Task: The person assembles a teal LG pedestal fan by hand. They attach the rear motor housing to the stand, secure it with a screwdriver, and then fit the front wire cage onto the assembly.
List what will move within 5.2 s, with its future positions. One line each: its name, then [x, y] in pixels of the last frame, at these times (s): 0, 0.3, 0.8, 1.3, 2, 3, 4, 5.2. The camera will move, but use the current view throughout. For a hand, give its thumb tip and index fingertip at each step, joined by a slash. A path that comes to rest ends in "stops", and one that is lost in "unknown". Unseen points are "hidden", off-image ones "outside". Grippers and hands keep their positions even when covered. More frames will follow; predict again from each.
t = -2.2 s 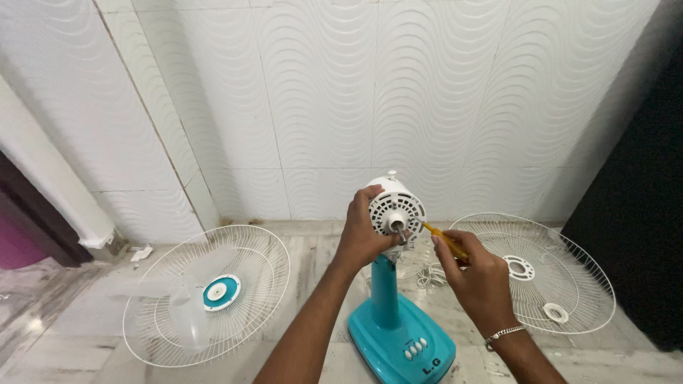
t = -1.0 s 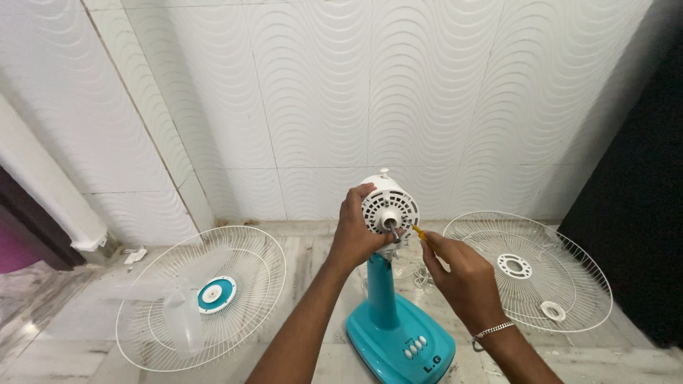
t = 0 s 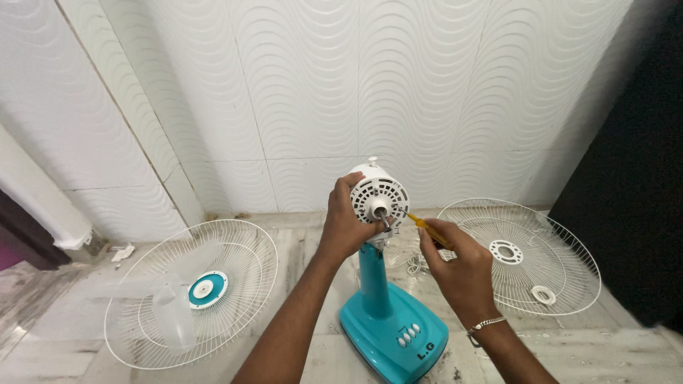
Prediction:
yellow screwdriver: [429, 229] [423, 228] [423, 226] [439, 227] [424, 231] [413, 225] [426, 229] [412, 219]
right hand: [422, 234]/[428, 220] [418, 237]/[422, 221] [412, 228]/[422, 227] [436, 226]/[434, 222] [416, 236]/[419, 222] [408, 236]/[416, 222] [421, 233]/[425, 218] [419, 235]/[416, 216]

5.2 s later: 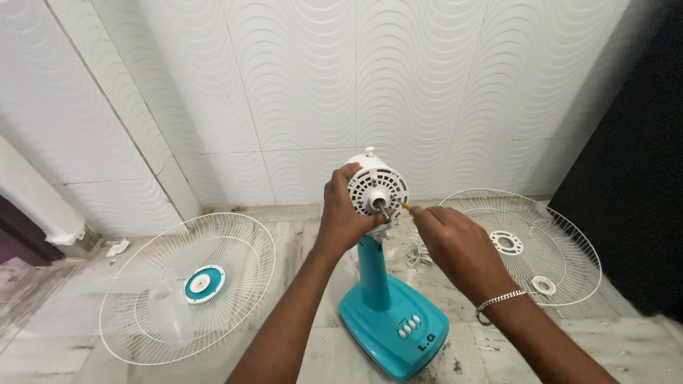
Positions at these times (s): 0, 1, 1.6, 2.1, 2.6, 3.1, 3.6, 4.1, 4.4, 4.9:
yellow screwdriver: [411, 211] [434, 221] [415, 215] [412, 214] [405, 209] [416, 218] [418, 217] [423, 218] [430, 218] [471, 283]
right hand: [418, 227]/[415, 208] [428, 226]/[431, 214] [429, 233]/[412, 215] [428, 234]/[410, 214] [416, 227]/[408, 209] [405, 218]/[412, 208] [409, 216]/[413, 209] [417, 208]/[415, 209] [430, 211]/[423, 217] [468, 283]/[469, 274]

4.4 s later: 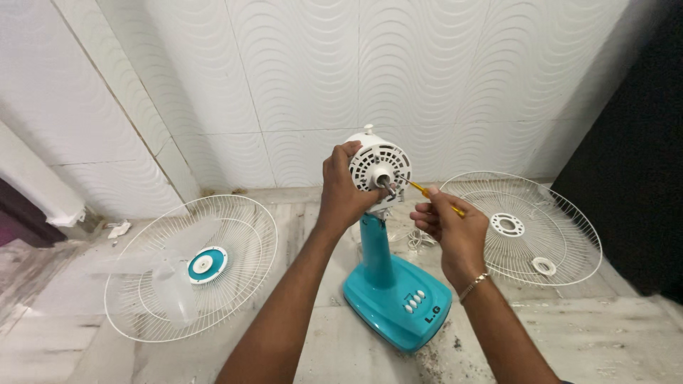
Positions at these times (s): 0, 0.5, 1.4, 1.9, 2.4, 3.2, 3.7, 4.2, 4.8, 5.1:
yellow screwdriver: [433, 196] [473, 261] [496, 271] [479, 258] [437, 197] [436, 197] [427, 197] [486, 239] [512, 306] [524, 316]
left hand: [389, 192]/[357, 148] [392, 191]/[357, 148] [394, 192]/[373, 142] [389, 194]/[373, 145] stops
right hand: [433, 189]/[426, 195] [469, 261]/[470, 253] [491, 273]/[496, 267] [470, 260]/[474, 252] [425, 200]/[430, 188] [425, 199]/[427, 195] [420, 190]/[415, 213] [479, 246]/[485, 240] [510, 310]/[516, 307] [524, 324]/[534, 325]

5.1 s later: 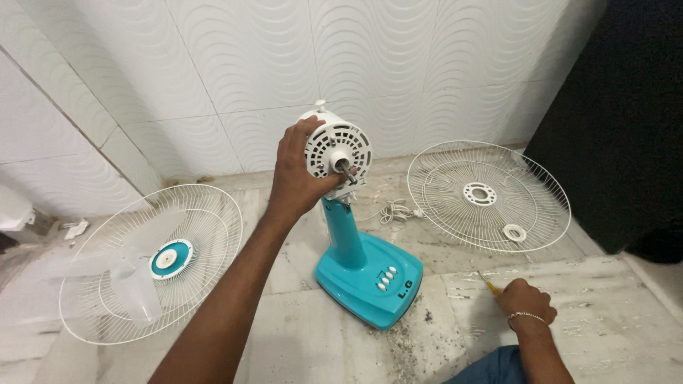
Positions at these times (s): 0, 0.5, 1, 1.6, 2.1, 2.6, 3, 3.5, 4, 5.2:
teal fan body with white motor housing: [343, 227] [342, 227] [340, 230] [342, 231] [360, 235] [366, 244] [367, 256] [366, 254] [367, 266] [372, 253]
yellow screwdriver: [495, 290] [507, 304] stops
left hand: [347, 178]/[321, 126] [348, 177]/[321, 126] [341, 180]/[319, 125] [342, 174]/[313, 119] [317, 171]/[268, 153] [286, 204]/[242, 208] [285, 245]/[248, 255] [286, 259]/[254, 253] [289, 318]/[255, 247] [300, 288]/[254, 239]
right hand: [496, 297]/[507, 296] [444, 274]/[453, 263] [397, 276]/[419, 270] [395, 283]/[421, 262] [444, 244]/[459, 237] [444, 256]/[472, 231] [434, 257]/[463, 236] [423, 269]/[457, 245] [427, 265]/[453, 236] [426, 263]/[457, 244]

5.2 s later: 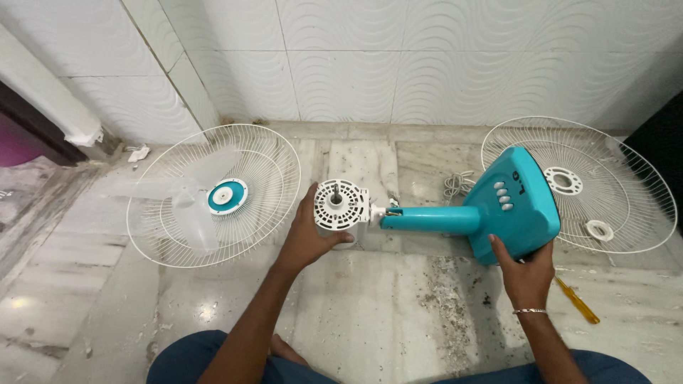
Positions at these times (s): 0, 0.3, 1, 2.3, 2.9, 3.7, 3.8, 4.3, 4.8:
left hand: [353, 241]/[312, 184] [352, 236]/[315, 185] [349, 249]/[304, 185] [395, 250]/[372, 206] [436, 266]/[424, 221] [457, 271]/[457, 229] [467, 286]/[466, 237] [420, 283]/[419, 242] [313, 236]/[304, 204]
right hand: [491, 239]/[530, 225] [493, 239]/[531, 225] [527, 232]/[561, 220] [423, 241]/[424, 228] [472, 223]/[432, 209] [457, 234]/[442, 220] [466, 233]/[434, 227] [475, 239]/[469, 226] [465, 247]/[476, 242]

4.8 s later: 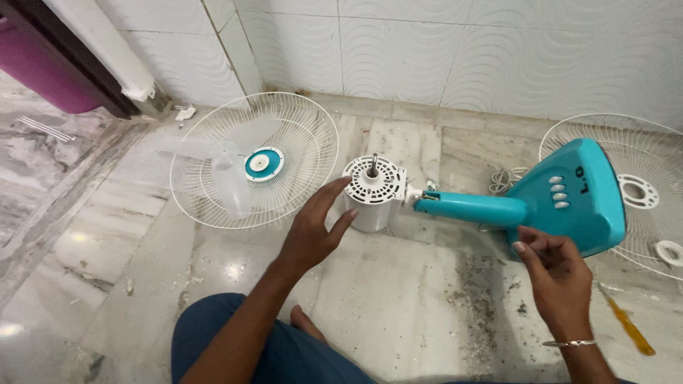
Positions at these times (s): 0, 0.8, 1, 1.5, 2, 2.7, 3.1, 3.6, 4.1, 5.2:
white wire cage with open white hub: [635, 192] [635, 192] [635, 192] [635, 192] [635, 192] [643, 181] [643, 179] [676, 172] outside [646, 127]
white plastic locking ring: [670, 253] [670, 253] [670, 253] [670, 253] [670, 253] [670, 253] outside outside outside outside
left hand: [356, 214]/[349, 179] [363, 196]/[353, 172] [363, 203]/[360, 184] [396, 215]/[400, 194] [497, 233]/[501, 208] [635, 248]/[656, 189] [628, 246]/[653, 187] [624, 245]/[649, 185] [651, 222]/[640, 167] [530, 142]/[521, 130]
right hand: [519, 246]/[533, 242] [500, 263]/[499, 254] [507, 259]/[507, 249] [577, 246]/[577, 239] outside [680, 251]/[671, 268] [669, 249]/[668, 249] outside outside outside

